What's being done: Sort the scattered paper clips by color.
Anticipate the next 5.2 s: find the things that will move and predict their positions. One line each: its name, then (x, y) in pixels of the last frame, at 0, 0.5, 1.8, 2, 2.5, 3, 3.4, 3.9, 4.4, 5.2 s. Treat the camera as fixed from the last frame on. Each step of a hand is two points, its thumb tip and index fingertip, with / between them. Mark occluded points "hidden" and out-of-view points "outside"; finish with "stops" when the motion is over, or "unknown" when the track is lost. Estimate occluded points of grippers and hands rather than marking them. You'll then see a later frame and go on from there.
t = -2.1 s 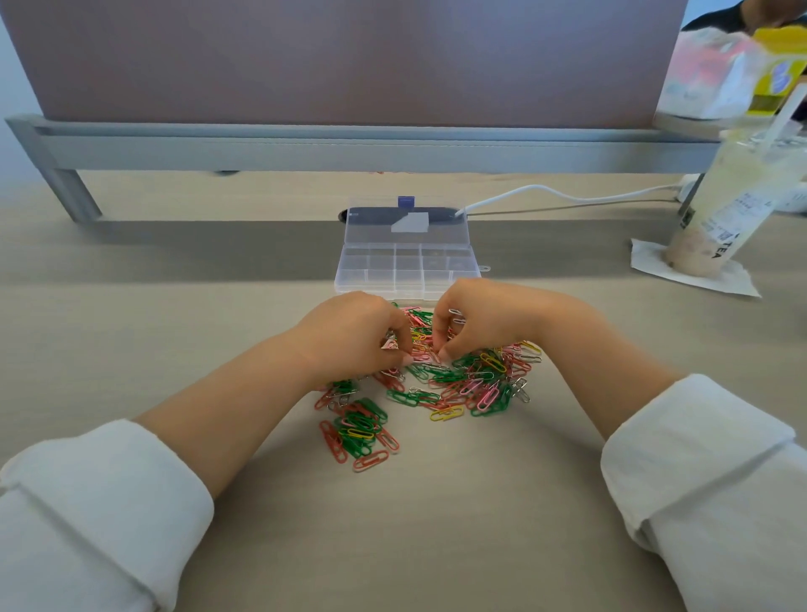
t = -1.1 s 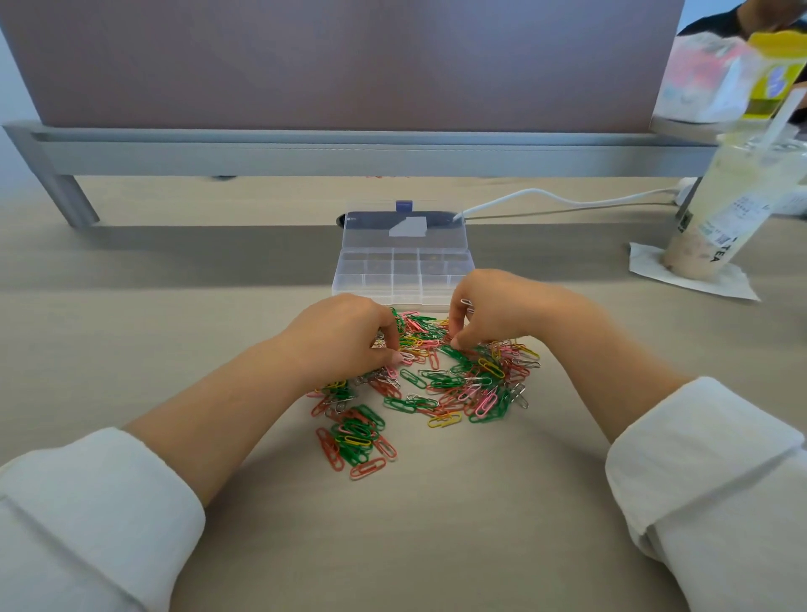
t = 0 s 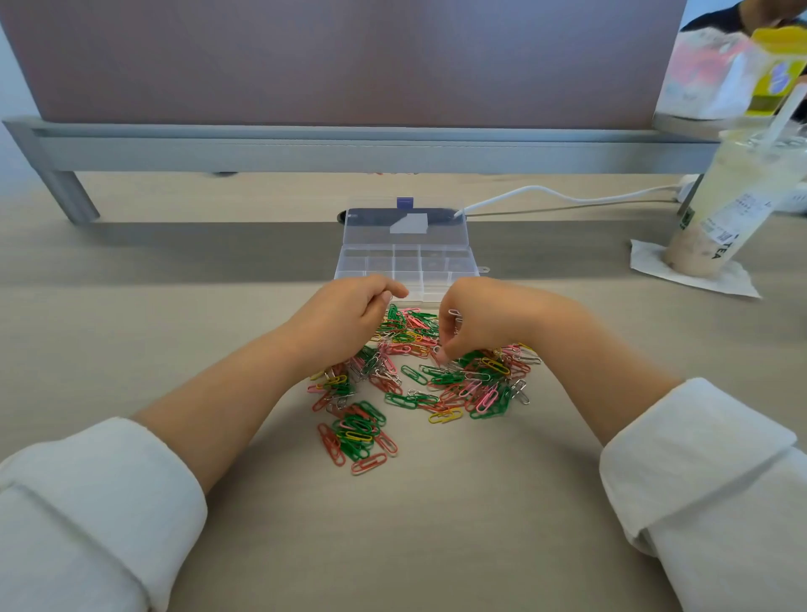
bunch of silver paper clips: (454, 315) (450, 298) hidden hidden hidden hidden hidden (452, 296) (444, 314) (436, 301)
bunch of silver paper clips: hidden hidden hidden hidden (384, 326) (381, 324) (373, 332) hidden hidden (369, 280)
left hand: (386, 283)/(408, 290) (398, 276)/(359, 314) (427, 292)/(381, 330) (417, 292)/(379, 325) (407, 329)/(412, 326) (404, 335)/(407, 327) (400, 345)/(398, 339) (407, 352)/(405, 346) (410, 335)/(389, 343) (367, 276)/(363, 302)
right hand: (427, 358)/(441, 349) (436, 305)/(434, 317) (422, 275)/(462, 319) (436, 292)/(452, 323) (435, 334)/(440, 328) (427, 334)/(436, 327) (426, 322)/(427, 322) (411, 313)/(421, 316) (425, 287)/(439, 307) (433, 295)/(419, 305)

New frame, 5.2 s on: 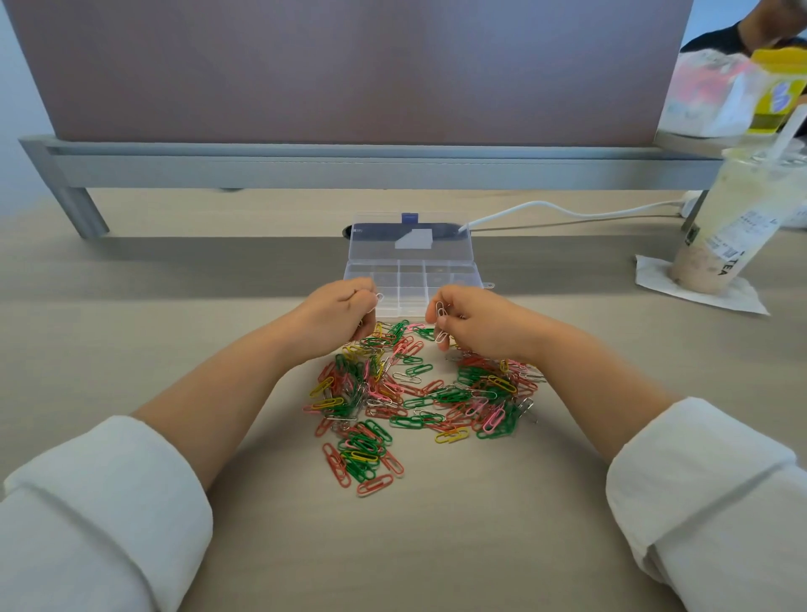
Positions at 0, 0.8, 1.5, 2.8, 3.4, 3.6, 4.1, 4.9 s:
bunch of silver paper clips: (441, 318) (449, 309) (456, 301) (418, 325) (417, 334) (419, 321) (432, 301) (506, 297)
bunch of silver paper clips: (375, 297) (360, 303) (364, 297) (343, 324) (352, 331) (349, 320) (353, 298) hidden
left hand: (372, 293)/(369, 319) (389, 313)/(385, 335) (380, 297)/(397, 311) (385, 369)/(365, 359) (377, 350)/(370, 343) (379, 335)/(369, 335) (369, 297)/(379, 304) (462, 331)/(484, 332)
right hand: (438, 312)/(424, 322) (417, 288)/(454, 331) (431, 295)/(415, 318) (381, 341)/(370, 327) (394, 343)/(392, 343) (399, 319)/(399, 326) (416, 300)/(394, 315) (478, 296)/(485, 325)

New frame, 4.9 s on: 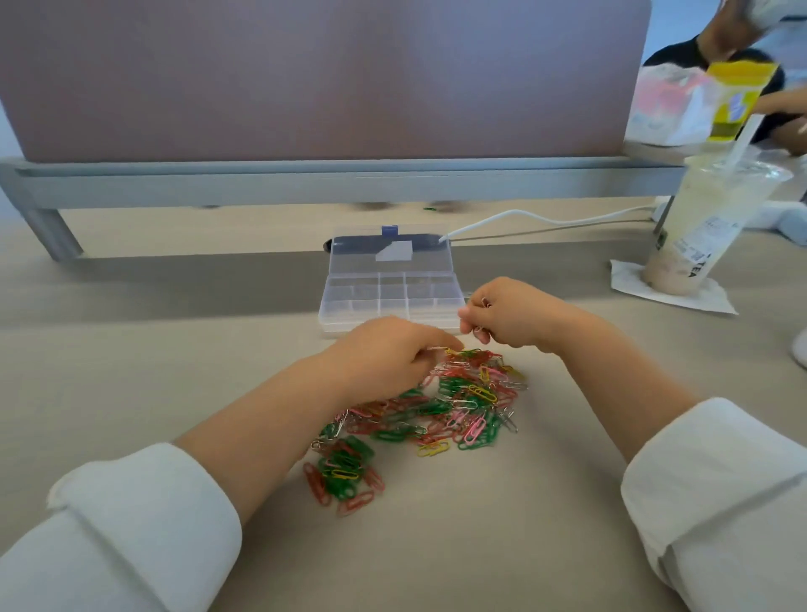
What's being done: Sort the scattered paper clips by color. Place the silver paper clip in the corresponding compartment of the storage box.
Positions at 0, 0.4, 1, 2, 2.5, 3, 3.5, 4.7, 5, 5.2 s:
clear plastic compartment box: (392, 283) (392, 283) (392, 283) (394, 294) (400, 297) (401, 297) (406, 314) (406, 307) stops
bunch of silver paper clips: (484, 307) hidden hidden (473, 344) (472, 346) (472, 345) (452, 315) (364, 283) stops
left hand: (442, 343)/(465, 342) (447, 364)/(439, 368) (382, 309)/(368, 325) (409, 311)/(389, 338) (406, 316)/(390, 342) (405, 317)/(391, 346) (419, 326)/(414, 349) (356, 318)/(334, 343) stops
right hand: (457, 306)/(465, 336) (446, 302)/(485, 342) (447, 322)/(459, 352) (446, 378)/(449, 372) (448, 381)/(454, 372) (451, 357)/(451, 364) (443, 315)/(425, 332) (332, 268)/(336, 279) (327, 274)/(339, 285) (332, 255)/(340, 285)

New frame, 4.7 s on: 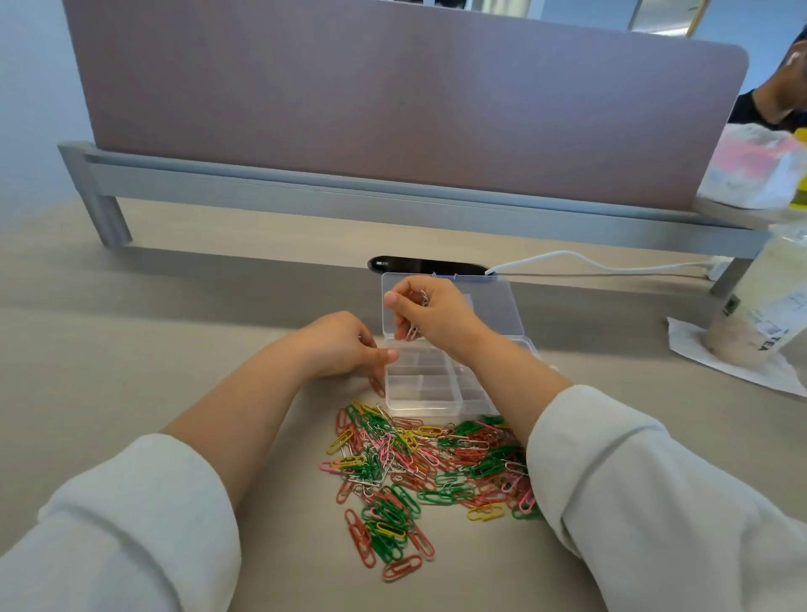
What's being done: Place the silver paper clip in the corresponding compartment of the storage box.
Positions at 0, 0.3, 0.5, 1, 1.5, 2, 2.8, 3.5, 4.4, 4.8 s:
bunch of silver paper clips: (419, 315) (422, 310) (421, 312) (417, 325) (422, 353) stops
bunch of silver paper clips: hidden hidden hidden hidden hidden hidden (414, 337) (422, 319) (415, 349) (415, 349)
left hand: (404, 349)/(380, 374) (405, 348)/(380, 376) (404, 349)/(379, 377) (404, 349)/(382, 376) (403, 347)/(381, 378) (403, 346)/(380, 381) (435, 262)/(432, 305) (417, 280)/(451, 280) (410, 296)/(445, 290) (410, 315)/(437, 319)
right hand: (384, 293)/(388, 306) (380, 299)/(390, 312) (388, 281)/(392, 313) (412, 285)/(389, 278) (410, 281)/(389, 283) (426, 278)/(401, 275) (430, 378)/(437, 309) (431, 381)/(449, 325) (433, 379)/(462, 334) (432, 379)/(460, 334)

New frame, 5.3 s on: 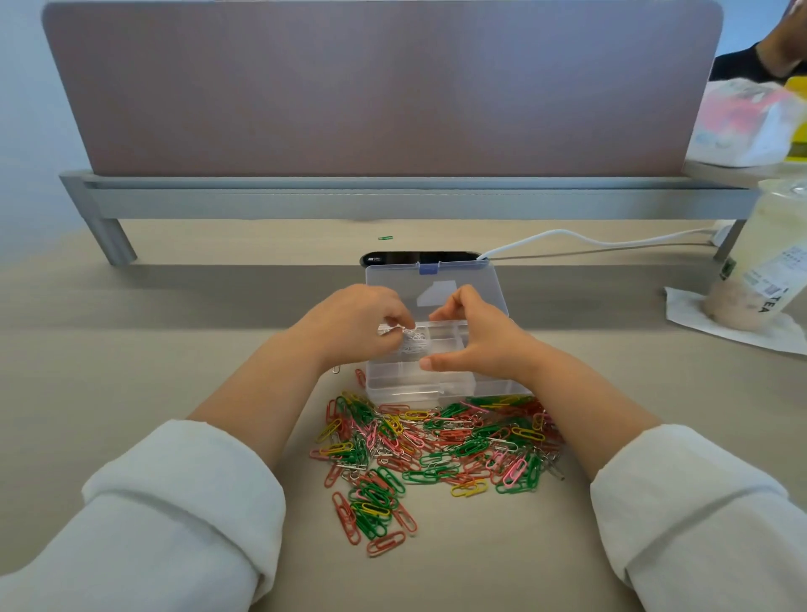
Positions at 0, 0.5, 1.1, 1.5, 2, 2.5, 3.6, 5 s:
left hand: (399, 325)/(412, 326) (388, 323)/(402, 310) (341, 356)/(333, 353) (341, 372)/(331, 374) (362, 372)/(381, 367) (342, 373)/(379, 369) (370, 387)/(363, 387) (361, 428)/(361, 415)
right hand: (416, 362)/(441, 319) (415, 377)/(414, 344) (413, 369)/(409, 367) (427, 406)/(414, 404) (428, 420)/(435, 415) (440, 384)/(422, 394) (412, 422)/(408, 413) (404, 414)/(392, 402)

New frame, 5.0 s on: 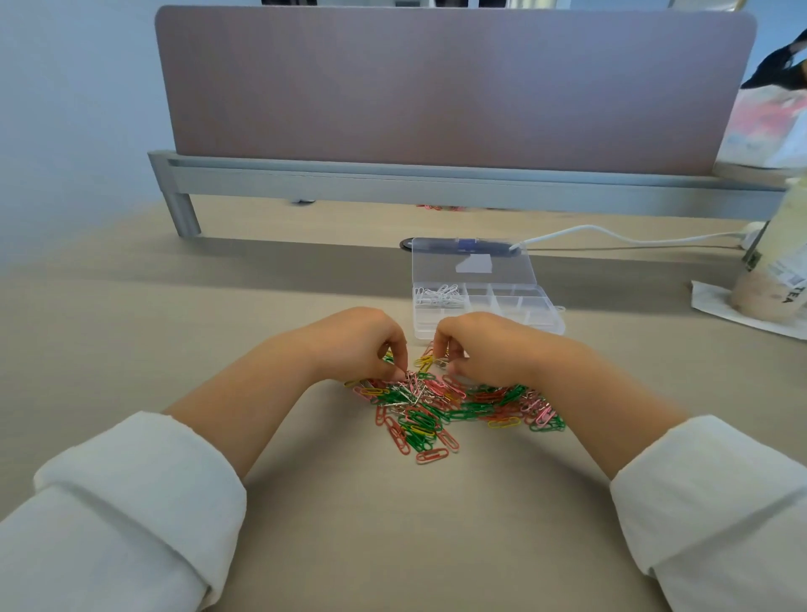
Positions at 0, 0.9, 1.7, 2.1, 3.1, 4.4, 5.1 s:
left hand: (407, 372)/(406, 364) (403, 339)/(389, 346) (384, 336)/(377, 332) (382, 327)/(400, 349) (413, 343)/(389, 380) (388, 334)/(380, 343) (395, 328)/(389, 356)
right hand: (445, 364)/(433, 355) (436, 334)/(419, 352) (416, 396)/(416, 391) (428, 364)/(434, 369) (429, 389)/(432, 388) (422, 347)/(434, 357) (421, 337)/(465, 366)

